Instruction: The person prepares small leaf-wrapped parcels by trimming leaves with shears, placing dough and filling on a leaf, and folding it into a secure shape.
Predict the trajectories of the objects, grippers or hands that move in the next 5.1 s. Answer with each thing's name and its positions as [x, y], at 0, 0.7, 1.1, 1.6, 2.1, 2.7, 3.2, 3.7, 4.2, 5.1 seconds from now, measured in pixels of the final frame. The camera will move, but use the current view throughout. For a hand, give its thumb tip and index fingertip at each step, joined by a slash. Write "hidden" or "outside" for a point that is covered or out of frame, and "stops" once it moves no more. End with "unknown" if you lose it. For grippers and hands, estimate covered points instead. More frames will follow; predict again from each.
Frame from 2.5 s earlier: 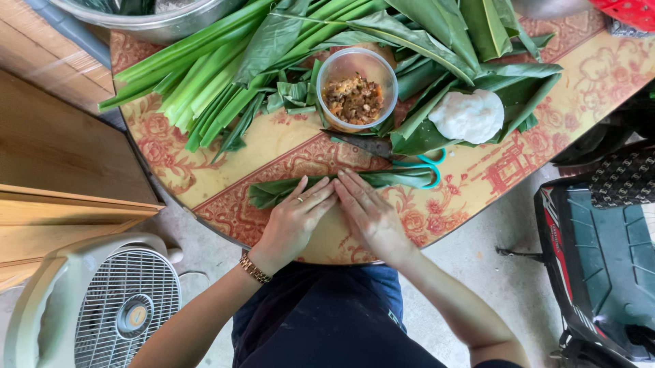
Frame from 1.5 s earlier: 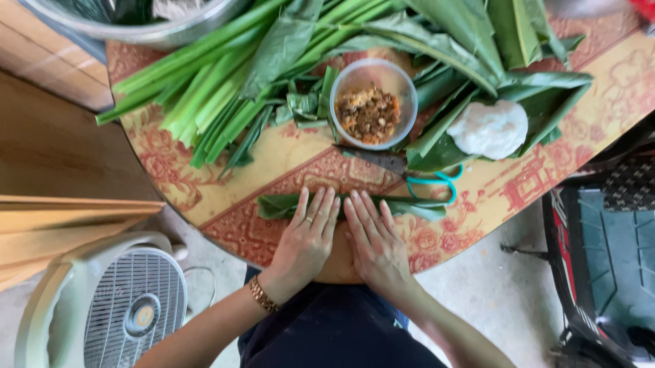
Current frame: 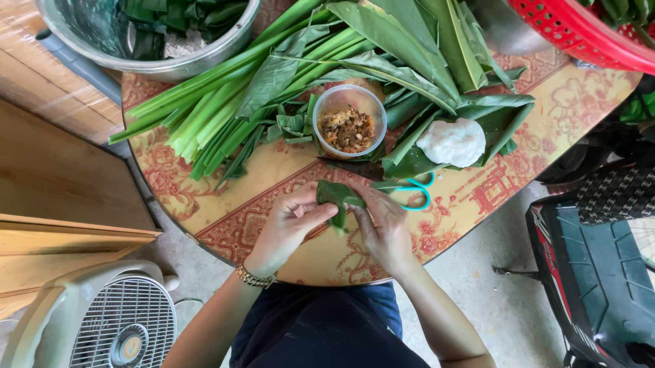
green leaf-wrapped parcel: [338, 197] [336, 202] [341, 209] [338, 205] [334, 177] [281, 143] [310, 156] [326, 158] [334, 162] [312, 206]
teal-handled shears: [389, 182] [389, 182] [389, 182] [389, 182] [390, 186] [388, 229] [361, 215] [359, 225] [383, 224] [398, 225]
left hand: [333, 212]/[339, 202] [334, 203]/[305, 145] [330, 201]/[327, 186] [311, 197]/[314, 182] [287, 195]/[287, 186] [250, 185]/[248, 172] [277, 197]/[278, 181] [293, 202]/[292, 185] [291, 199]/[292, 188] [273, 229]/[268, 222]
right hand: [351, 207]/[353, 182] [343, 200]/[329, 200] [347, 206]/[340, 190] [386, 198]/[384, 197] [418, 197]/[420, 177] [396, 257]/[395, 230] [359, 260]/[386, 202] [353, 260]/[377, 212] [374, 256]/[380, 223] [389, 249]/[396, 233]

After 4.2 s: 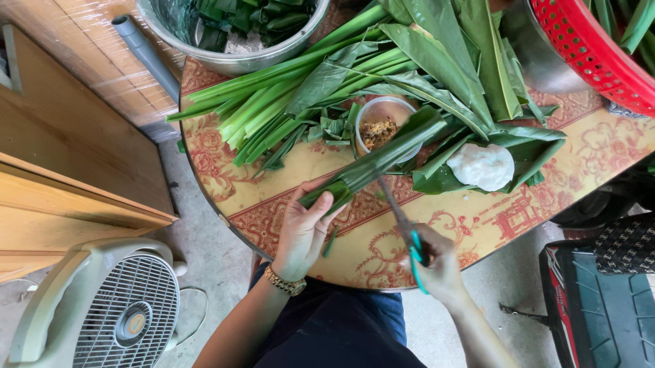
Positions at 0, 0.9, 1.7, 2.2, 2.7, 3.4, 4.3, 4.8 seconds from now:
green leaf-wrapped parcel: [368, 166] [342, 205] [306, 195] [353, 215] [358, 228] [341, 229] [337, 234] [334, 235]
teal-handled shears: [406, 231] [427, 233] [432, 221] stops
left hand: [325, 195]/[325, 186] [302, 221]/[298, 214] [278, 216]/[283, 201] [325, 244]/[330, 242] [322, 270]/[328, 264] [302, 264]/[313, 251] [328, 249]/[335, 234] [326, 247]/[315, 221]
right hand: [394, 261]/[401, 231] [409, 257]/[416, 243] [436, 241]/[439, 217] [392, 130]/[384, 118] [400, 125]/[392, 116] [367, 230]/[362, 222] [352, 252]/[345, 237] [357, 244]/[365, 239]

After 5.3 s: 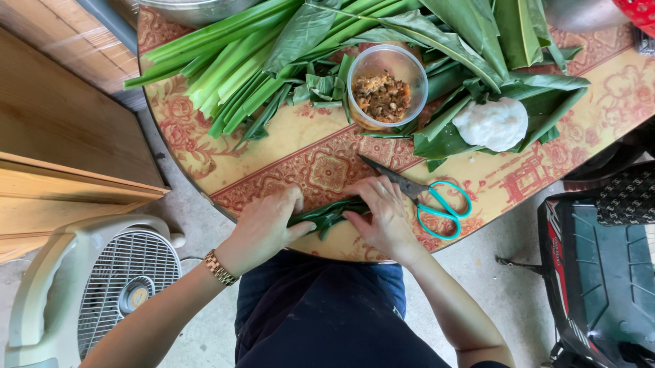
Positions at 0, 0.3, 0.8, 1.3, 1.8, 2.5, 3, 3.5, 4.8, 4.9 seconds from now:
green leaf-wrapped parcel: [327, 213] [326, 211] [337, 203] [340, 200] [323, 197] [337, 182] [347, 191] [340, 189] [345, 191] [346, 186]
left hand: [310, 228]/[295, 210] [310, 226]/[309, 208] [309, 220]/[325, 202] [301, 220]/[321, 204] [303, 200]/[314, 174] [324, 189]/[326, 159] [338, 211]/[343, 188] [329, 195]/[331, 173] [334, 173]/[340, 169] [332, 165]/[337, 161]
right hand: [348, 215]/[348, 194] [348, 218]/[343, 194] [367, 211]/[371, 202] [368, 214]/[367, 195] [352, 188]/[351, 183] [351, 187]/[348, 157] [363, 180]/[353, 163] [353, 188]/[350, 166] [345, 186]/[344, 161] [346, 180]/[345, 160]

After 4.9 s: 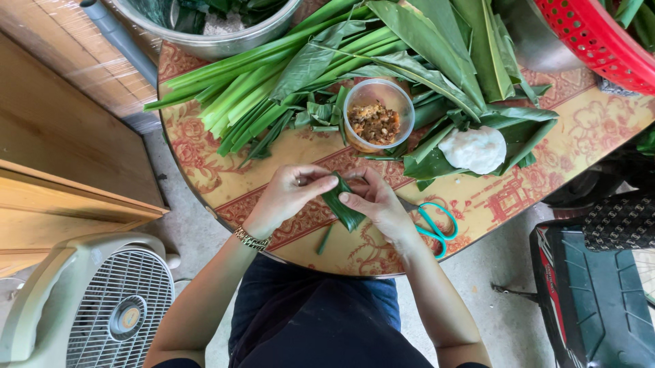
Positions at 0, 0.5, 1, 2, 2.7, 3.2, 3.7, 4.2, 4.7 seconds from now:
green leaf-wrapped parcel: [344, 202] [340, 191] [338, 201] [341, 184] [341, 187] [343, 183] [348, 190] [339, 196] [337, 192]
left hand: [332, 182]/[337, 180] [315, 179]/[319, 169] [327, 196]/[331, 179] [322, 193]/[332, 184] [323, 196]/[331, 169] [318, 193]/[330, 168] [331, 207]/[342, 190] [325, 209]/[339, 197] [326, 206]/[332, 191]
right hand: [344, 196]/[343, 179] [356, 200]/[349, 199] [357, 202]/[358, 206] [363, 198]/[361, 192] [356, 195]/[356, 188] [365, 184]/[370, 182] [358, 186]/[376, 175] [356, 202]/[352, 193] [361, 198]/[356, 188]

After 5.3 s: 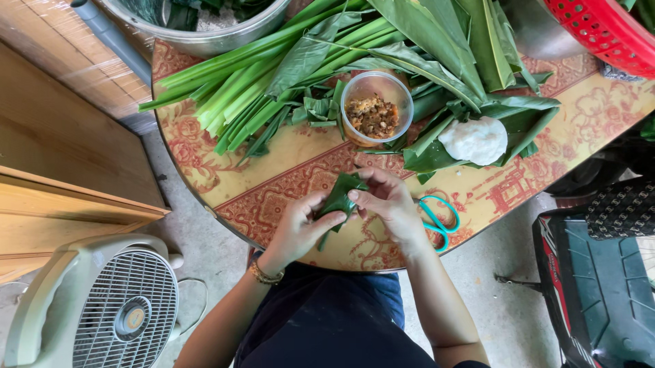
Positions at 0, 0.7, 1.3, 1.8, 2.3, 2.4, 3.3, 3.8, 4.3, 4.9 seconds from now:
green leaf-wrapped parcel: [341, 197] [340, 198] [339, 210] [327, 204] [331, 206] [335, 206] [344, 223] [355, 208] [350, 195] [339, 190]
teal-handled shears: [420, 206] [420, 206] [405, 206] [414, 214] [395, 217] [389, 219] [384, 190] [398, 187] stops
left hand: [343, 216]/[348, 199] [343, 214]/[341, 181] [332, 225]/[333, 206] [321, 222]/[321, 213] [321, 226]/[326, 213] [324, 226]/[330, 212] [331, 225]/[332, 216] [340, 227]/[331, 205] [324, 201]/[327, 199] [323, 208]/[327, 195]
right hand: [354, 196]/[351, 180] [359, 192]/[355, 180] [431, 234]/[434, 203] [425, 242]/[431, 217] [398, 284]/[397, 207] [393, 283]/[388, 205] [395, 214]/[405, 192] [345, 227]/[348, 199] [358, 185]/[356, 194] [350, 188]/[346, 190]

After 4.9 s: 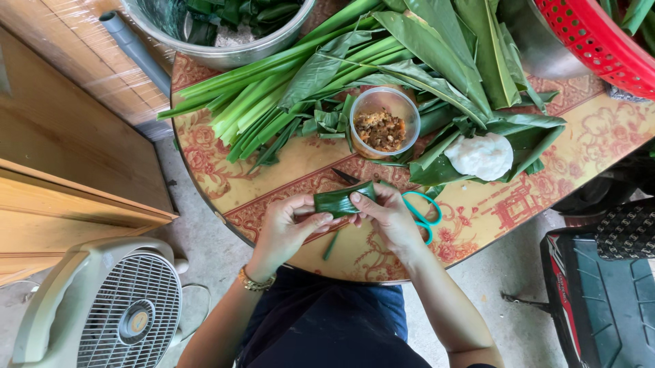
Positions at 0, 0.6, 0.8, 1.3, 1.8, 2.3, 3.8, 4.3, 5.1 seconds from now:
green leaf-wrapped parcel: [344, 200] [324, 168] [309, 159] [223, 1] [229, 32] [218, 21] stops
left hand: [327, 217]/[331, 204] [314, 184]/[318, 175] [309, 168]/[312, 157] [220, 17]/[208, 4] [214, 16]/[218, 28] [333, 37]/[323, 27] [346, 147]/[345, 147] [360, 130]/[357, 116] [378, 151]/[376, 136]
right hand: [354, 198]/[350, 200] [338, 165]/[343, 158] [332, 157]/[332, 149] [334, 162]/[329, 158] [332, 163]/[328, 157] [391, 163]/[390, 156] [447, 162]/[449, 153] [500, 51]/[507, 47] [488, 49]/[492, 50]

